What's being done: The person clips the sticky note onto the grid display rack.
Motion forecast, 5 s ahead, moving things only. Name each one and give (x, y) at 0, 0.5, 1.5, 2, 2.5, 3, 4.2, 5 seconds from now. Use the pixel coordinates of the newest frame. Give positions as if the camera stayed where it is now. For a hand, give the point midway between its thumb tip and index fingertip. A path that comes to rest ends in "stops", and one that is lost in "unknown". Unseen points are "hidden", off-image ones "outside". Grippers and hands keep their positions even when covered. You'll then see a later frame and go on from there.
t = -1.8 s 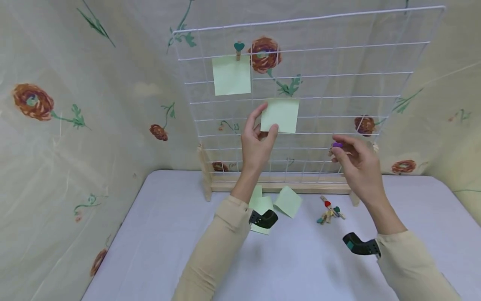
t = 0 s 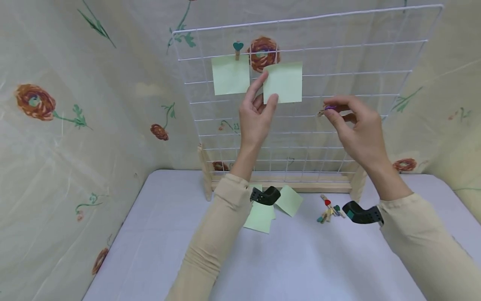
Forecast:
large light green sticky note: (283, 83) (290, 87) (286, 76) (286, 73) (287, 72) (286, 72) hidden (285, 72)
purple heart clothespin: (327, 110) (327, 90) (313, 56) (305, 50) (301, 44) (295, 47) (292, 49) (291, 48)
left hand: (278, 90) (280, 86) (275, 75) stops
right hand: (329, 112) (330, 92) (318, 60) (310, 53) (306, 46) (300, 49) stops

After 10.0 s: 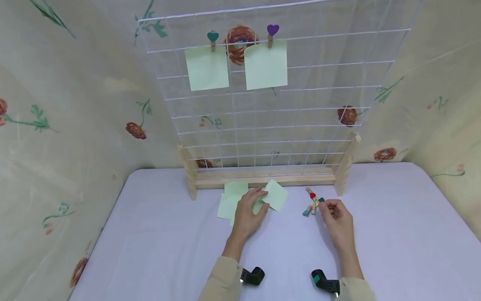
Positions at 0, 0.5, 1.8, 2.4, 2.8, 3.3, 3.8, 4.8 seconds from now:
small light green sticky note: (275, 195) (276, 196) (265, 196) (262, 201) (265, 198) (262, 201) stops
left hand: (275, 195) (274, 197) (270, 195) (264, 190) stops
right hand: (325, 200) (326, 201) (325, 201) (323, 200) (323, 199) (321, 199) (317, 199) (315, 203)

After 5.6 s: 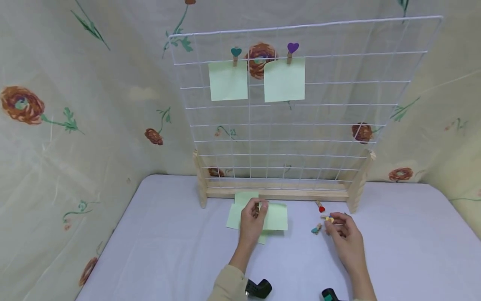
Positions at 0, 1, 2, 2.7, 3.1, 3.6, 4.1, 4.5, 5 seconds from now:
small light green sticky note: (274, 217) (259, 197) (247, 186) (240, 173) (240, 166) (235, 156) (235, 151) (235, 145) (236, 142)
yellow heart clothespin: (328, 219) (333, 219) (323, 203) (300, 189) (295, 182) (287, 177) (279, 170) (274, 166) (266, 155)
left hand: (274, 199) (255, 183) (246, 174) (240, 164) (240, 157) (237, 147) (236, 142) (237, 138) (237, 134)
right hand: (331, 213) (335, 211) (326, 200) (306, 185) (301, 179) (294, 175) (286, 170) (281, 166) (274, 155)

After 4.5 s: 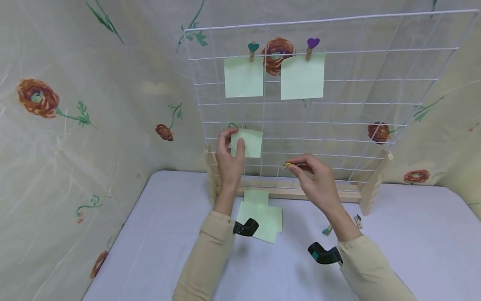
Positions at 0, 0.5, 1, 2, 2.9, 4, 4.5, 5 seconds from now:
yellow heart clothespin: (287, 166) (280, 153) (276, 142) (261, 131) (257, 123) (253, 121) stops
right hand: (295, 165) (287, 154) (284, 144) (270, 132) (266, 124) (261, 121) (258, 121) (263, 119)

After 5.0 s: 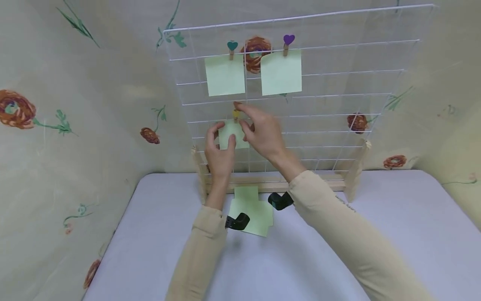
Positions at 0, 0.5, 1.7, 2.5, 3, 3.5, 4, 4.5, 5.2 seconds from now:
small light green sticky note: (238, 208) (238, 208) (238, 208) (238, 208) (238, 208) (238, 208) (241, 209) (240, 209) (232, 200)
left hand: (239, 131) (235, 166) (250, 205) (249, 205) (252, 208) (249, 204) (249, 207) (247, 207) (234, 200)
right hand: (247, 116) (286, 150) (329, 209) (320, 211) (320, 215) (317, 216) (317, 216) (321, 212) (321, 213)

